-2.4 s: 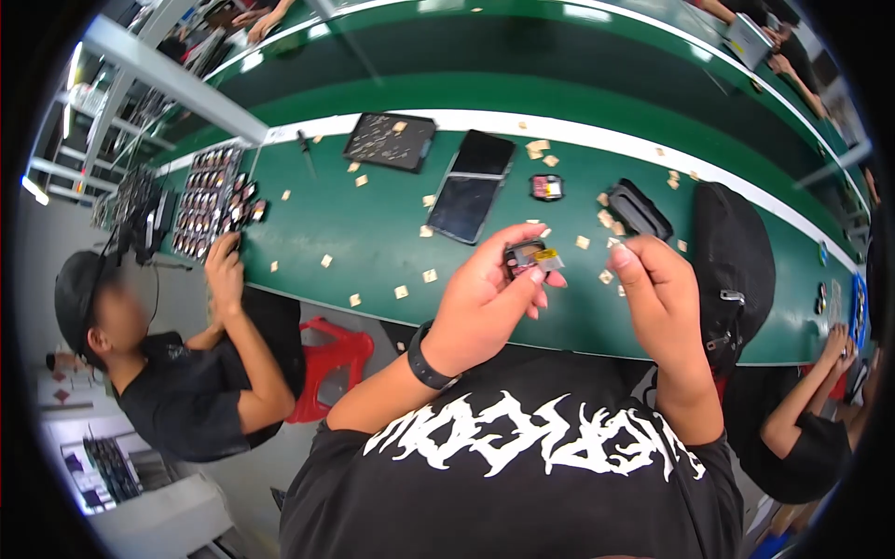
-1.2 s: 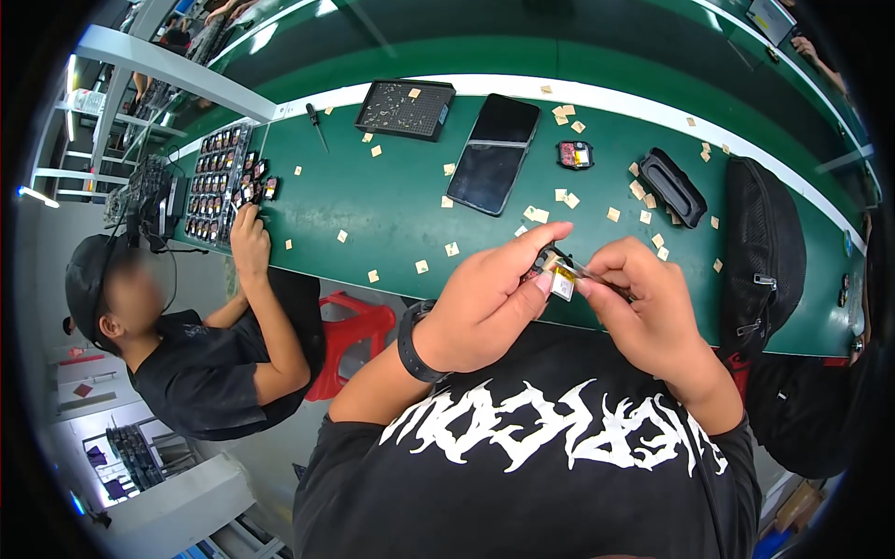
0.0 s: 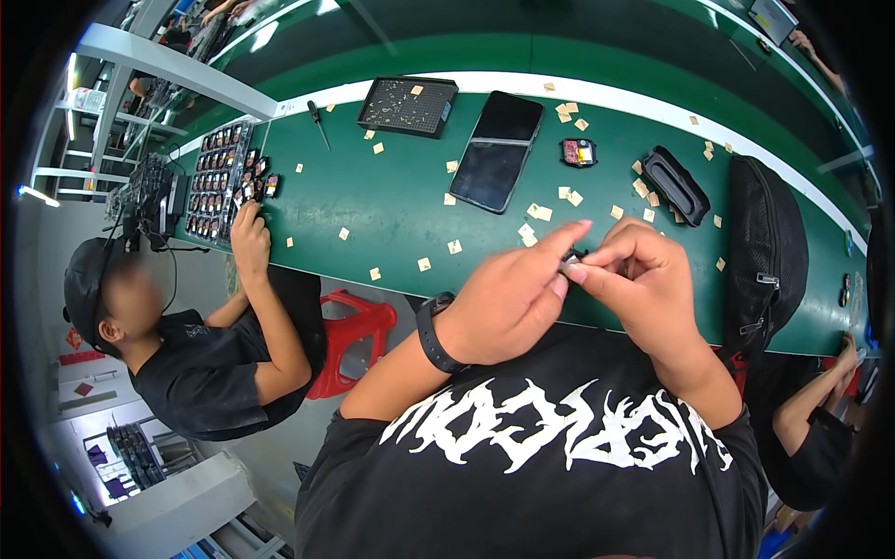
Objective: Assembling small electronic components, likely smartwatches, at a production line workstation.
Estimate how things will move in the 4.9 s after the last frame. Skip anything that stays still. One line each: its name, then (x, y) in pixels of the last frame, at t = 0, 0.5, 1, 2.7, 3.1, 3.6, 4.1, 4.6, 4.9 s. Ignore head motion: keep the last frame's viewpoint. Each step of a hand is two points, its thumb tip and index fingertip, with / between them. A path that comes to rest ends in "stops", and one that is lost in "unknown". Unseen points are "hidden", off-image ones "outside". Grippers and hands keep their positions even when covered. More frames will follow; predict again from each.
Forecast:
black smartwatch case with red circuit board: (571, 261) (537, 277) (499, 272) (550, 272) (562, 260) (561, 264) (560, 266) (560, 272) (558, 286)
metal tweezers: (601, 260) (647, 287) (588, 318) (578, 340) (571, 338) (567, 347) (564, 342) (562, 346) (560, 358)
small tan adhesive backing square: hidden (668, 287) (611, 315) hidden hidden hidden hidden hidden hidden
left hand: (556, 282)/(578, 223) (537, 313)/(568, 227) (529, 310)/(557, 225) (539, 292)/(582, 268) (538, 288)/(581, 267) (534, 295)/(578, 273) (539, 297)/(572, 274) (541, 299)/(572, 274) (541, 309)/(572, 287)
right hand: (575, 274)/(585, 265) (614, 294)/(598, 259) (587, 314)/(562, 272) (617, 342)/(615, 315) (616, 338)/(611, 317) (612, 351)/(605, 323) (608, 345)/(604, 319) (602, 351)/(601, 324) (601, 360)/(597, 335)

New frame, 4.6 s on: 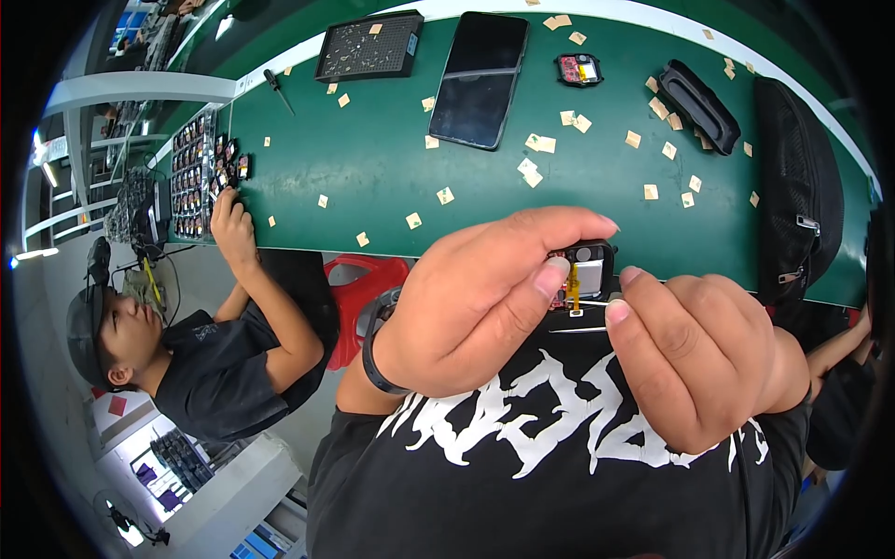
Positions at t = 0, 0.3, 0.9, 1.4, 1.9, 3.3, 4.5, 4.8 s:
black smartwatch case with red circuit board: (582, 274) (578, 286) (456, 240) (345, 259) (430, 159) (268, 148) hidden hidden
black smartwatch case with red circuit board: hidden hidden hidden hidden hidden (675, 196) (661, 209) (667, 207)
metal tweezers: (585, 323) (583, 336) (670, 252) (708, 232) (773, 248) (736, 244) (711, 253) (704, 243)
left hand: (553, 267)/(592, 227) (554, 278)/(594, 242) (498, 251)/(511, 198) (447, 285)/(489, 193) (406, 191)/(408, 149) (670, 213)/(687, 155) (651, 219)/(667, 161) (645, 223)/(671, 171)
right hand: (635, 325)/(635, 297) (633, 333)/(629, 309) (689, 269)/(689, 246) (709, 243)/(716, 227) (767, 243)/(777, 234) (723, 245)/(730, 221) (678, 248)/(693, 231) (672, 236)/(683, 228)

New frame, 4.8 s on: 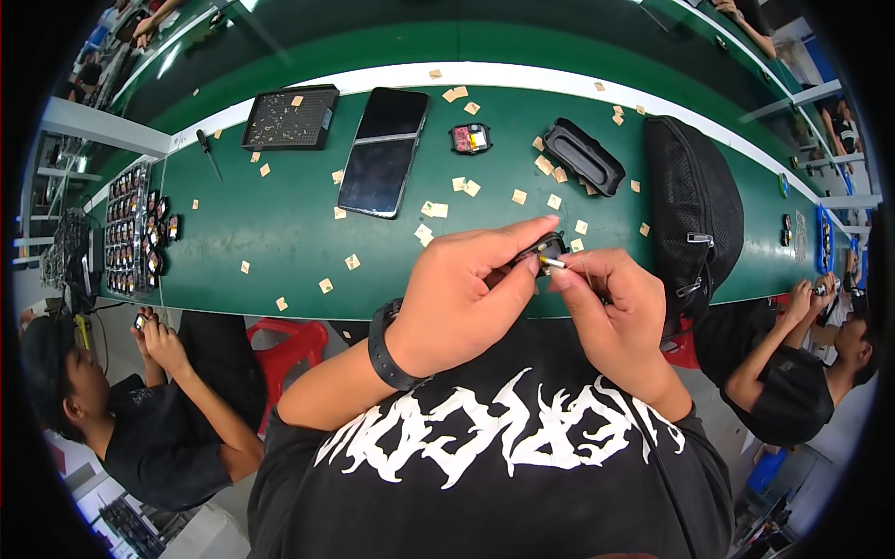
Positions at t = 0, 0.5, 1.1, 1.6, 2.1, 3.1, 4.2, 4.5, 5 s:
black smartwatch case with red circuit board: (545, 253) (550, 262) (549, 263) (548, 276) (540, 280) (515, 300) hidden hidden hidden
metal tweezers: (585, 278) (578, 269) (584, 277) (588, 284) (584, 288) (555, 393) (753, 272) (742, 253) (739, 257)
small tan adhesive backing square: hidden hidden hidden hidden hidden (522, 379) (728, 204) stops
left hand: (526, 270)/(548, 221) (519, 280)/(554, 227) (525, 286)/(552, 232) (521, 295)/(555, 243) (524, 301)/(551, 253) (478, 318)/(522, 259) (208, 228)/(210, 249) (268, 247)/(267, 264) (279, 257)/(273, 268)
right hand: (553, 277)/(562, 269) (571, 277)/(579, 261) (573, 277)/(581, 264) (573, 287)/(578, 270) (558, 290)/(560, 282) (527, 344)/(519, 288) (748, 261)/(754, 267) (742, 250)/(746, 258) (742, 244)/(740, 259)

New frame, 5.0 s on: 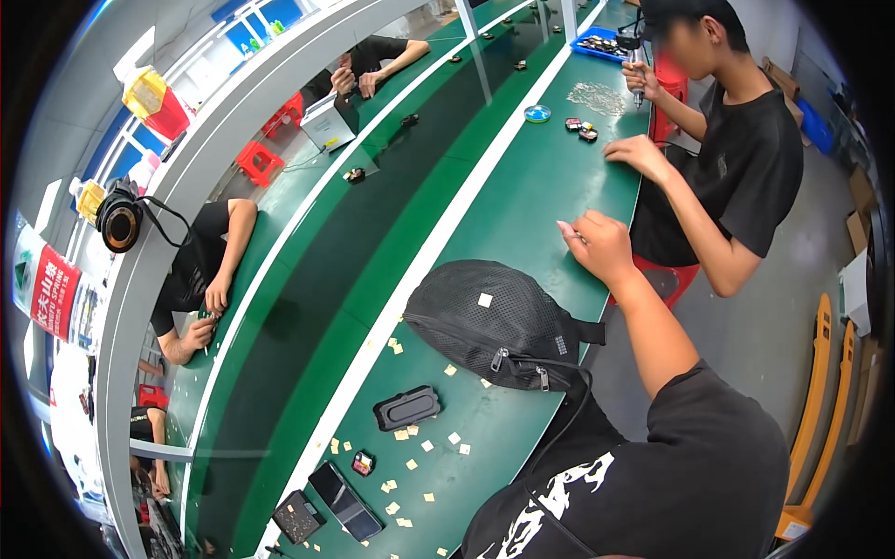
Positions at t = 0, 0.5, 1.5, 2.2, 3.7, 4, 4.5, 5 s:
black smartwatch case with red circuit board: hidden (540, 223) (407, 499) (410, 505) (423, 513) (418, 535) (377, 530) outside
metal tweezers: (578, 236) (551, 230) (430, 478) (441, 497) (444, 483) (472, 528) (497, 457) (598, 261)
left hand: outside outside (414, 501)/(391, 468) (416, 506)/(405, 472) (438, 520)/(416, 482) (429, 539)/(416, 495) (378, 537)/(365, 518) outside
right hand: (566, 229)/(580, 235) (545, 235)/(543, 211) (450, 485)/(435, 476) (442, 490)/(442, 482) (439, 500)/(441, 474) (463, 533)/(449, 523) (475, 452)/(466, 452) (576, 260)/(581, 257)

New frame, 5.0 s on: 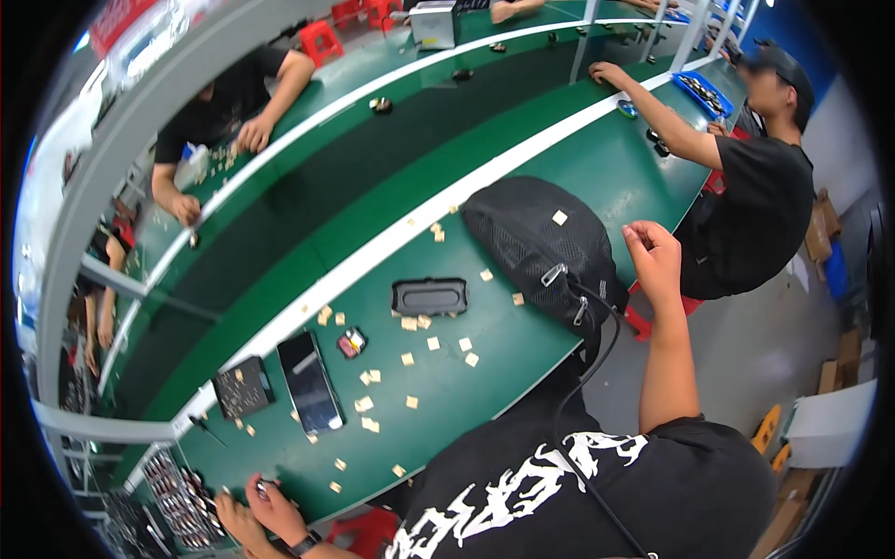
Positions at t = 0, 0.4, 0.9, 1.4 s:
black smartwatch case with red circuit board: (263, 488) (248, 476) (227, 494) (151, 555)
metal tweezers: (643, 240) (629, 233) (628, 230) hidden
left hand: (266, 486)/(257, 473) (251, 480)/(243, 474) (258, 468)/(244, 457) outside

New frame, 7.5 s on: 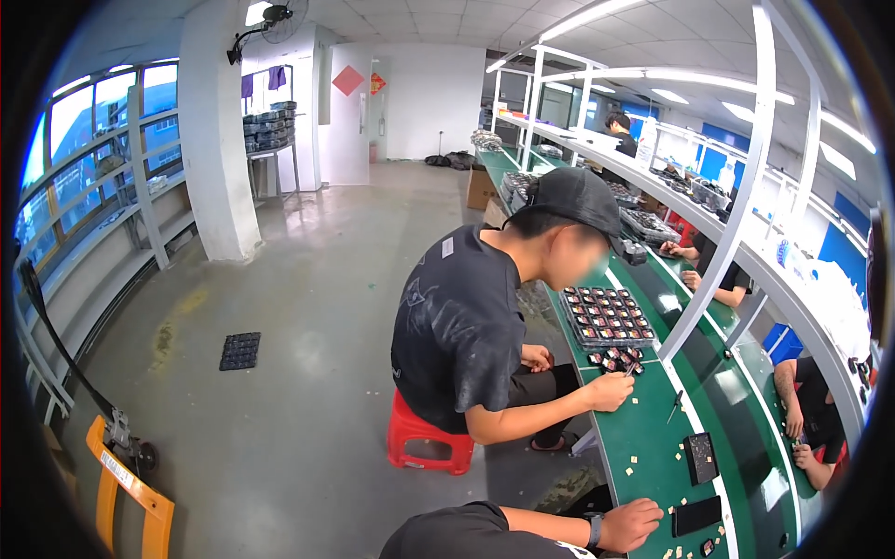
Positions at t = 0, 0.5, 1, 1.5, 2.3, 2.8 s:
left hand: (641, 535)/(651, 526) (648, 533)/(655, 527) (649, 539)/(657, 533) (655, 543)/(664, 537) outside outside

